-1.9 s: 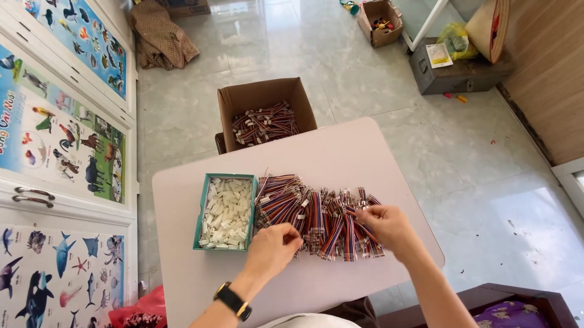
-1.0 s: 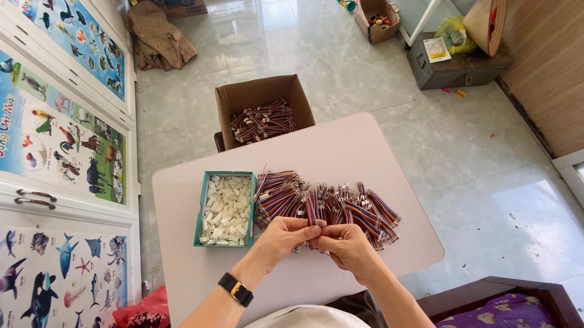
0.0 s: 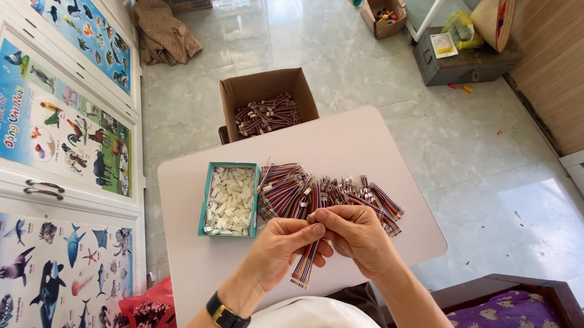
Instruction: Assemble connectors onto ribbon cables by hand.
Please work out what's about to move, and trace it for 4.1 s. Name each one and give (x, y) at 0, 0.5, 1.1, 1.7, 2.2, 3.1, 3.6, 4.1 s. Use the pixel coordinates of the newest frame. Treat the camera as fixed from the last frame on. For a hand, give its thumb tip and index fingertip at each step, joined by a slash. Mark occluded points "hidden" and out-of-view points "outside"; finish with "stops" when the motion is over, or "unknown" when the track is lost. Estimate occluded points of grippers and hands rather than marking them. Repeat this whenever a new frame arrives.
multicolored ribbon cable: (307, 255) (290, 262) (291, 270) (294, 272) (286, 274) (286, 264) stops
white plastic connector: hidden (310, 240) (311, 242) (315, 258) (323, 250) stops
left hand: (318, 229)/(326, 235) (308, 250)/(311, 257) (309, 259)/(315, 263) (314, 276)/(316, 279) (315, 271)/(314, 277) (317, 260)/(315, 267) stops
right hand: (325, 213)/(314, 219) (324, 234)/(312, 227) (317, 246)/(311, 242) (318, 257)/(308, 253) (331, 254)/(324, 249) stops

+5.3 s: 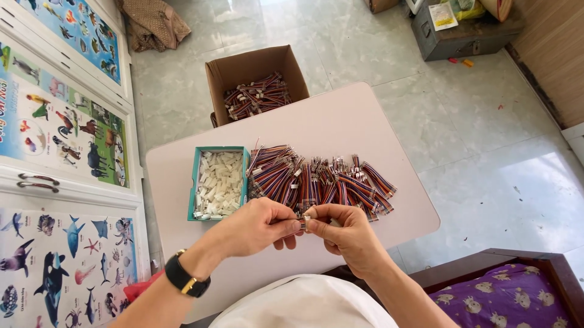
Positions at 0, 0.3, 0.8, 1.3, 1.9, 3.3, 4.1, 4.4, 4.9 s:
multicolored ribbon cable: (294, 226) (297, 225) (300, 213) (297, 219) (291, 230) (258, 264) stops
multicolored ribbon cable: hidden hidden hidden hidden hidden (300, 221) (298, 234) (298, 238) (281, 235)
left hand: (298, 230)/(290, 244) (295, 227)/(287, 244) (297, 225)/(294, 224) (296, 227)/(294, 231) (288, 236)/(286, 236) (309, 210)/(319, 211) (314, 218)/(321, 221) (312, 218)/(320, 223) (295, 220)/(302, 220)
right hand: (309, 227)/(306, 219) (306, 229)/(304, 223) (317, 216)/(313, 212) (312, 220)/(310, 217) (309, 226)/(306, 225) (333, 203)/(325, 210) (322, 197)/(320, 207) (320, 200)/(314, 206) (324, 208)/(311, 198)

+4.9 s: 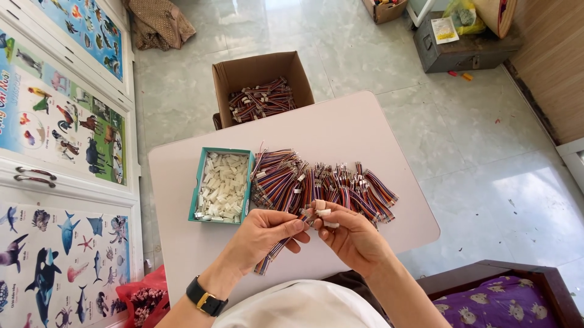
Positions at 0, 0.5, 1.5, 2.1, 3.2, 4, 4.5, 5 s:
multicolored ribbon cable: (286, 240) (289, 248) (283, 254) (286, 251) (302, 229) (280, 228) (251, 243) (251, 243)
multicolored ribbon cable: hidden hidden hidden hidden hidden (345, 205) (329, 203) (321, 234)
white plastic connector: (322, 212) (315, 227) (316, 239) (317, 238) (309, 229) (287, 233) hidden hidden
left hand: (300, 225)/(307, 226) (306, 238)/(315, 239) (306, 248)/(305, 256) (310, 248)/(307, 255) (303, 236)/(302, 250) (285, 231)/(286, 219) (333, 213)/(341, 212) (333, 224)/(340, 226)
right hand: (329, 214)/(315, 204) (323, 229)/(305, 216) (325, 236)/(314, 229) (323, 236)/(319, 233) (310, 234)/(308, 227) (343, 226)/(349, 233) (338, 228)/(332, 231) (344, 205)/(329, 205)

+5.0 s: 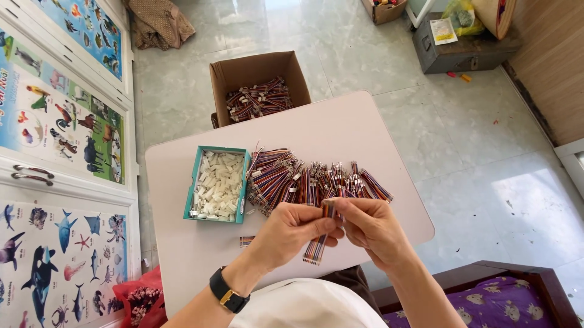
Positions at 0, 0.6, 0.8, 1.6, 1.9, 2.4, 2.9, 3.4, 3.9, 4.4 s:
multicolored ribbon cable: (320, 233) (299, 227) (300, 235) (304, 245) (289, 252) (289, 249) (292, 243) (291, 244) (303, 232) (296, 237)
white plastic connector: hidden (334, 211) (330, 215) (325, 242) (327, 240) (328, 238) (328, 234) (324, 235) (324, 230) (326, 222)
left hand: (332, 224)/(339, 225) (312, 216)/(321, 217) (316, 227)/(322, 235) (319, 255)/(320, 261) (318, 248)/(315, 257) (317, 244)/(316, 254) (320, 241)/(316, 251) (317, 241)/(312, 249) (319, 237)/(315, 246) (316, 222)/(319, 234)
right hand: (343, 205)/(329, 205) (347, 208)/(320, 197) (334, 217)/(322, 205) (330, 249)/(322, 242) (336, 241)/(325, 232) (338, 239)/(329, 232) (337, 234)/(326, 228) (331, 238)/(327, 231) (326, 233)/(324, 228) (329, 225)/(325, 220)

